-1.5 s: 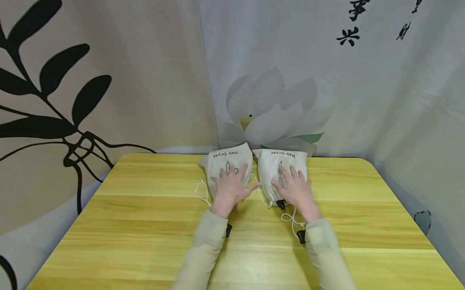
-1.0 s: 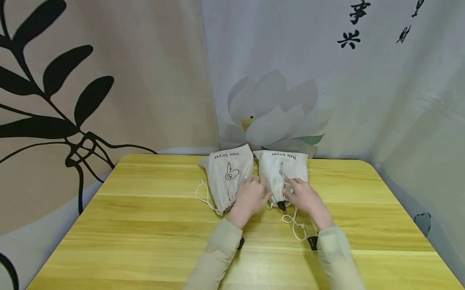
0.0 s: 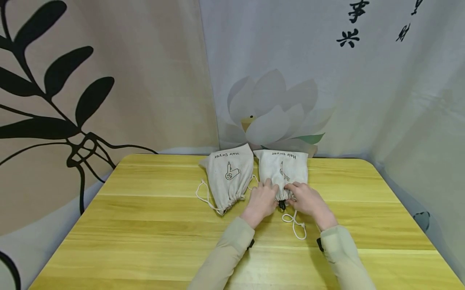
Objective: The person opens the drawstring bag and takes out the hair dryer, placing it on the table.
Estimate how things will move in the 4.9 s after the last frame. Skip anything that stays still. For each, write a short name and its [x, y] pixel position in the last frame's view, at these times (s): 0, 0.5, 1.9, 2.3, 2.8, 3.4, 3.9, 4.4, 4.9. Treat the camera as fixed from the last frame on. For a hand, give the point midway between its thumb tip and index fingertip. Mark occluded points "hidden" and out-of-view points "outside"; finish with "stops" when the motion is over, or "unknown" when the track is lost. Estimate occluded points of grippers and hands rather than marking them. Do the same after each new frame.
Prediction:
right hand: [281, 194] [283, 198] [288, 199] [290, 200] [293, 200] [297, 202] [293, 199] [295, 198] [300, 198]

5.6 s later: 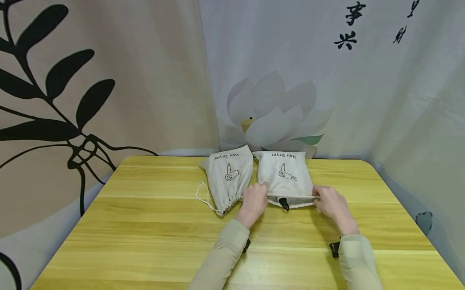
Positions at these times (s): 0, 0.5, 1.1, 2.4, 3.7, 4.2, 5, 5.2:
beige drawstring hair dryer bag: [284, 176] [284, 177] [284, 176] [284, 175] [285, 178] [291, 182] [297, 189] [297, 190]
white hair dryer with black cord: hidden hidden hidden hidden [297, 200] [309, 206] [321, 211] [321, 211]
left hand: [258, 193] [261, 194] [267, 196] [268, 192] [275, 200] [282, 200] [267, 178] [268, 179]
right hand: [310, 199] [310, 199] [291, 206] [278, 197] [294, 204] [306, 209] [312, 211] [311, 210]

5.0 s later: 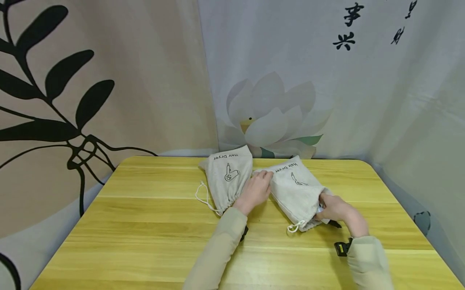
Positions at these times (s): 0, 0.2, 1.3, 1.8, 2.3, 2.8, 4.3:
left hand: [267, 178] [267, 179] [268, 187] [268, 188] [268, 189] [268, 189] [277, 189]
right hand: [312, 211] [310, 209] [312, 216] [315, 217] [321, 217] [325, 217] [325, 222]

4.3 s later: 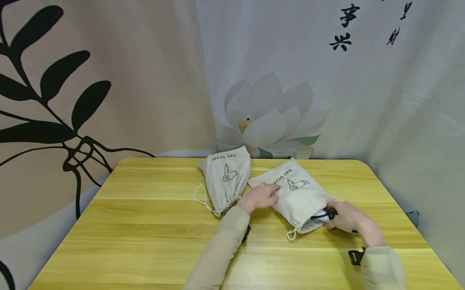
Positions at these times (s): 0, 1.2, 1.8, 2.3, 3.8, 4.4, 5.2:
beige drawstring hair dryer bag: [296, 193] [295, 193] [294, 193] [294, 192] [293, 190] [292, 188] [290, 184]
white hair dryer with black cord: [323, 215] [321, 213] [319, 215] [311, 216] [308, 215] stops
left hand: [275, 189] [278, 193] [278, 194] [277, 193] [280, 206] [280, 203] [279, 198]

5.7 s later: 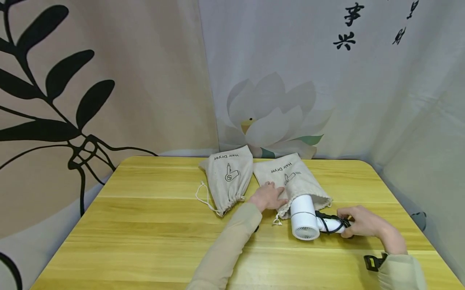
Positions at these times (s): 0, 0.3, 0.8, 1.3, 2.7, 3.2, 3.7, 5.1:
white hair dryer with black cord: [312, 219] [313, 221] [315, 221] [315, 209] [346, 178] stops
right hand: [336, 231] [338, 233] [342, 234] [340, 223] [349, 197] [346, 195] [305, 184] [293, 204]

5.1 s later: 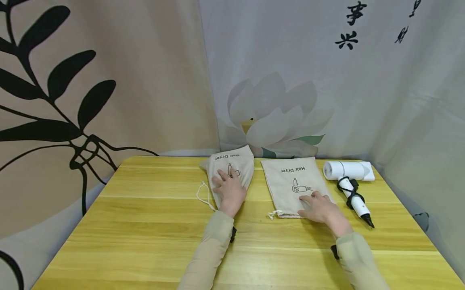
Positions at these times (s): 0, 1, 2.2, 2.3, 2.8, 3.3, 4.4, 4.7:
beige drawstring hair dryer bag: [231, 175] [242, 174] stops
left hand: [234, 177] [246, 183] [236, 202] [235, 204] [234, 204] [232, 202] [229, 203] [228, 203]
right hand: [294, 204] [298, 206] [246, 197] [245, 197] [243, 197] [241, 196] [247, 198] [249, 198]

